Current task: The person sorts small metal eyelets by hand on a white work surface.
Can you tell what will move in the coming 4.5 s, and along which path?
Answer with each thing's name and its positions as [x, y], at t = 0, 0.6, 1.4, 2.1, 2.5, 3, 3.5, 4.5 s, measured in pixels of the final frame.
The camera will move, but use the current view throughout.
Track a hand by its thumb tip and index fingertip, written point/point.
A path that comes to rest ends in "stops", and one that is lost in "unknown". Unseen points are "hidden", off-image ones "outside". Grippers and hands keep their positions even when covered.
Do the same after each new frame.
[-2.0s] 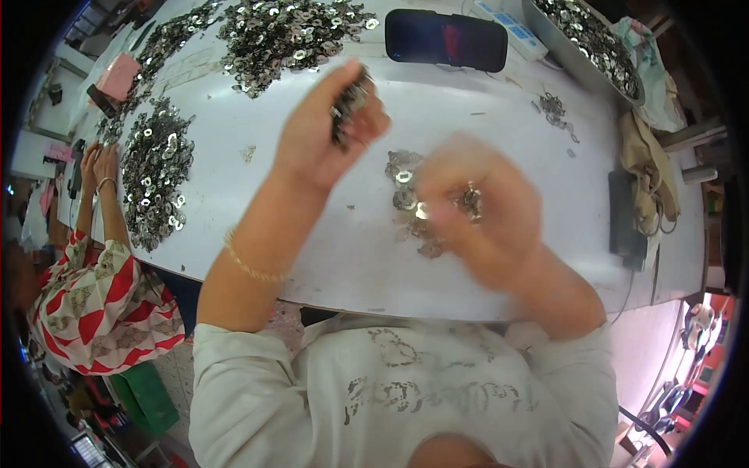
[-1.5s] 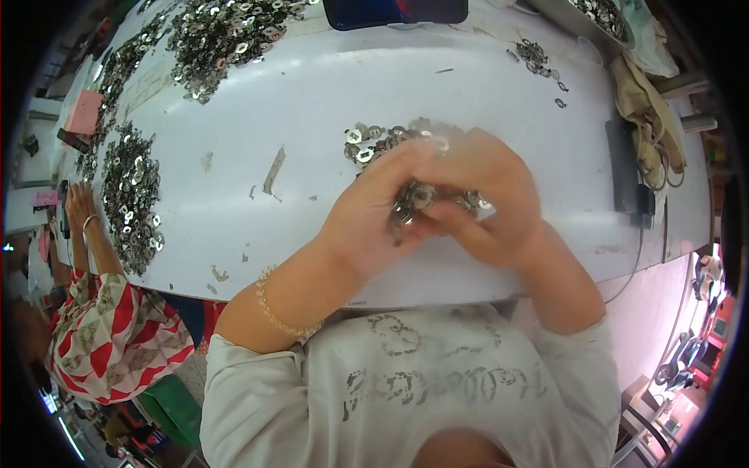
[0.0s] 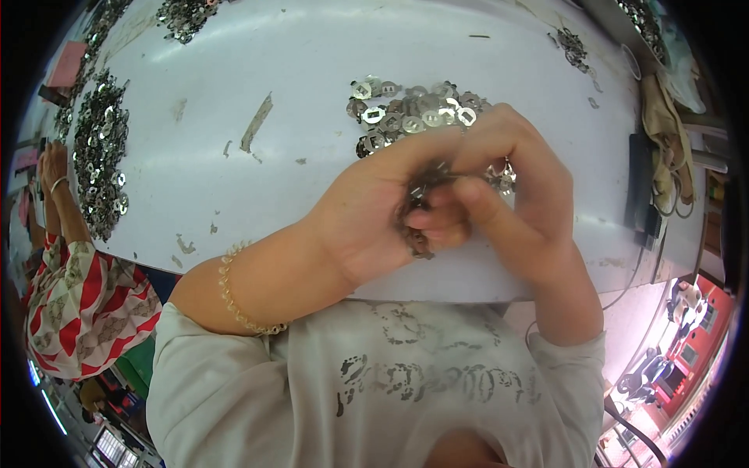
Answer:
handful of metal eyelets: [419, 204] [418, 201] [414, 194] [432, 209] [434, 206] [431, 205] [435, 215] [428, 207]
left hand: [449, 130]/[456, 165] [448, 128]/[462, 162] [445, 114]/[473, 144] [452, 118]/[490, 177] [447, 111]/[510, 163] [446, 108]/[521, 154] [455, 123]/[518, 165] [451, 119]/[489, 166]
right hand: [457, 184]/[466, 175] [482, 160]/[475, 164] [497, 141]/[491, 122] [483, 153]/[482, 143] [504, 139]/[496, 137] [526, 137]/[520, 116] [492, 169]/[476, 155] [472, 223]/[468, 170]

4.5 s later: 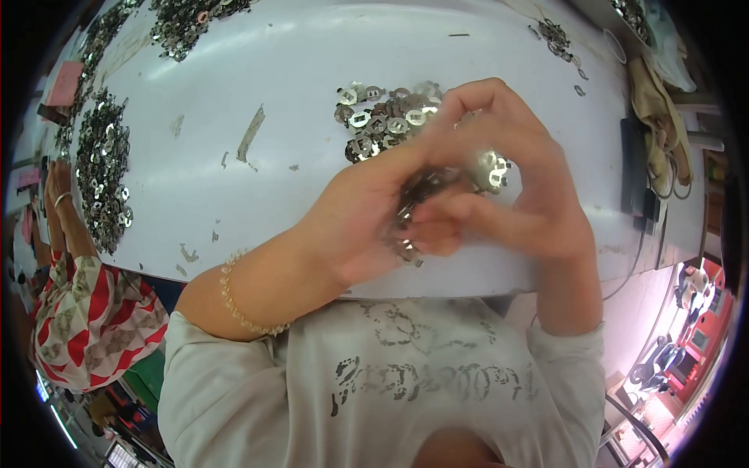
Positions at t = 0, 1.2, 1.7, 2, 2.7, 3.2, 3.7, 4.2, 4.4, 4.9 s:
handful of metal eyelets: [414, 202] [412, 208] [414, 208] [414, 206] [412, 216] [418, 227] [408, 224] [405, 214] stops
single metal eyelet: hidden [458, 133] [468, 132] [472, 129] [489, 106] [500, 89] stops
left hand: [431, 117]/[470, 158] [437, 129]/[456, 187] [436, 135]/[483, 182] [434, 137]/[492, 175] [415, 111]/[467, 171] [420, 111]/[491, 183] [420, 117]/[469, 174] [429, 138]/[433, 195] [432, 130]/[415, 210] [431, 127]/[446, 177]
right hand: [456, 214]/[449, 163] [469, 142]/[468, 149] [474, 132]/[469, 140] [479, 126]/[472, 136] [452, 203]/[443, 156] [454, 203]/[445, 184] [473, 179]/[469, 152] [484, 149]/[484, 132] [488, 156]/[484, 138] [483, 151]/[485, 128]

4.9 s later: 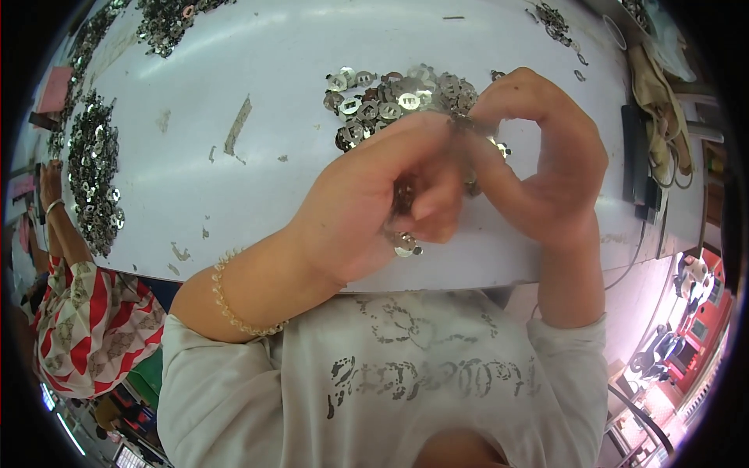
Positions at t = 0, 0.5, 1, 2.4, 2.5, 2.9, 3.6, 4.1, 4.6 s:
handful of metal eyelets: [404, 204] [371, 180] [394, 186] [378, 165] [377, 166] [375, 159] [377, 160] [370, 123] hidden
single metal eyelet: hidden hidden hidden [486, 107] [486, 106] [490, 87] hidden hidden hidden
left hand: [428, 116]/[445, 169] [386, 97]/[415, 117] [393, 115]/[426, 131] [385, 94]/[457, 93] [382, 92]/[455, 93] [360, 86]/[440, 94] [360, 77]/[457, 83] [363, 89]/[409, 84] [354, 57]/[356, 61]
right hand: [483, 141]/[486, 116] [465, 148]/[473, 109] [415, 216]/[408, 167] [501, 99]/[489, 96] [503, 100]/[485, 94] [507, 89]/[508, 82] [494, 136]/[490, 100] [413, 190]/[410, 127] [397, 155]/[419, 137]

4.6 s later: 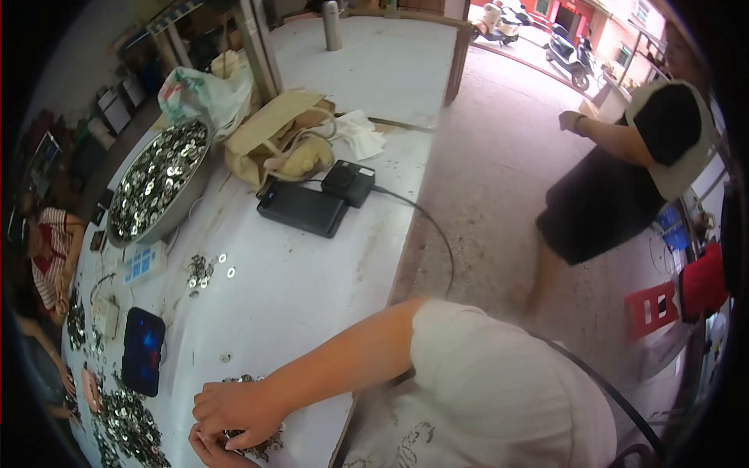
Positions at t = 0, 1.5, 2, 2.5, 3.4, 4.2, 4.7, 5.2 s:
left hand: [199, 432]/[204, 424] [167, 445]/[141, 444] [152, 441]/[140, 449] [145, 447]/[141, 450] [153, 440]/[144, 448] [151, 444]/[144, 453] [157, 436]/[147, 451] [151, 442]/[149, 453]
right hand: [235, 446]/[229, 437] [214, 412]/[215, 401] [223, 419]/[219, 408] [226, 413]/[220, 403] stops

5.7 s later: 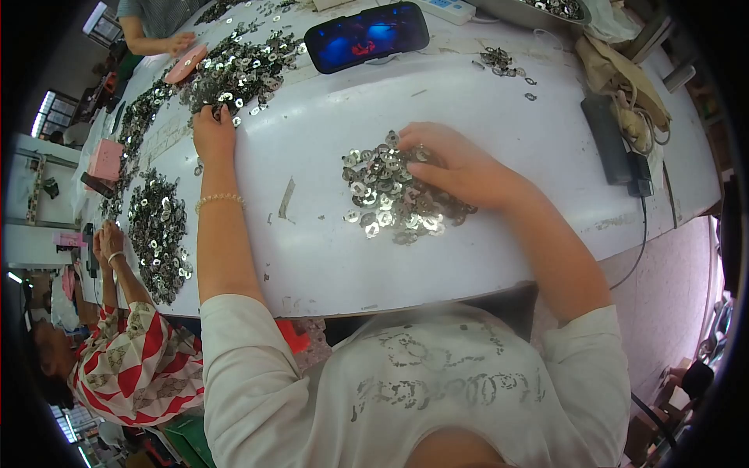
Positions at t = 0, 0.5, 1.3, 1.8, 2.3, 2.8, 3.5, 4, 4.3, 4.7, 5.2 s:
handful of metal eyelets: [217, 111] [215, 112] [211, 111] [208, 113] [205, 114] [201, 113] [203, 109] [206, 104] [206, 104] [205, 98] [199, 107]
left hand: [225, 105]/[213, 110] [224, 105]/[215, 111] [218, 103]/[209, 108] [214, 105]/[206, 109] [210, 107]/[204, 108] [207, 105]/[201, 108] [190, 103]/[200, 97] [184, 101]/[197, 84] [192, 96]/[202, 83] [191, 95]/[199, 80] [185, 103]/[191, 93]

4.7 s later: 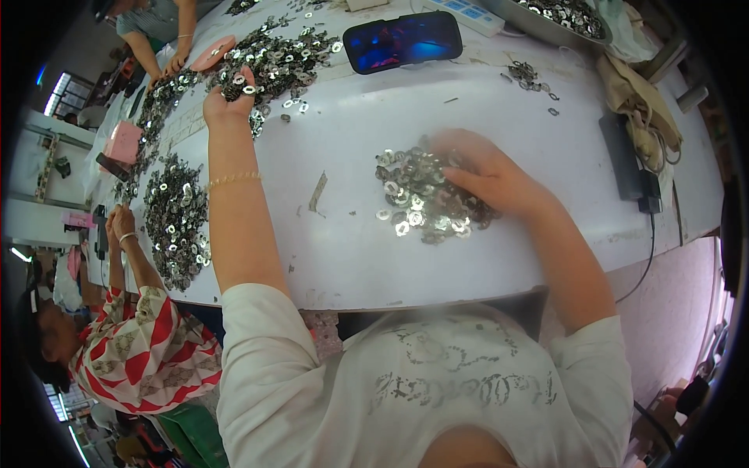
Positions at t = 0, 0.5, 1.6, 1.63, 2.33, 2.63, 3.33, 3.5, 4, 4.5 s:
handful of metal eyelets: [233, 88] [225, 96] [415, 188] [424, 195] [443, 218] stops
left hand: [219, 83]/[227, 69] [211, 91]/[219, 82] [392, 141]/[415, 154] [402, 144]/[424, 159] [436, 171]/[460, 191] [442, 181]/[464, 193] stops
right hand: [450, 172]/[434, 145] [451, 171]/[434, 147] [458, 157]/[447, 137] [458, 160]/[448, 143] [455, 189]/[454, 178] [455, 190]/[456, 183] [473, 144]/[465, 153] [474, 141]/[465, 150] [479, 136]/[470, 148] [474, 142]/[474, 150]

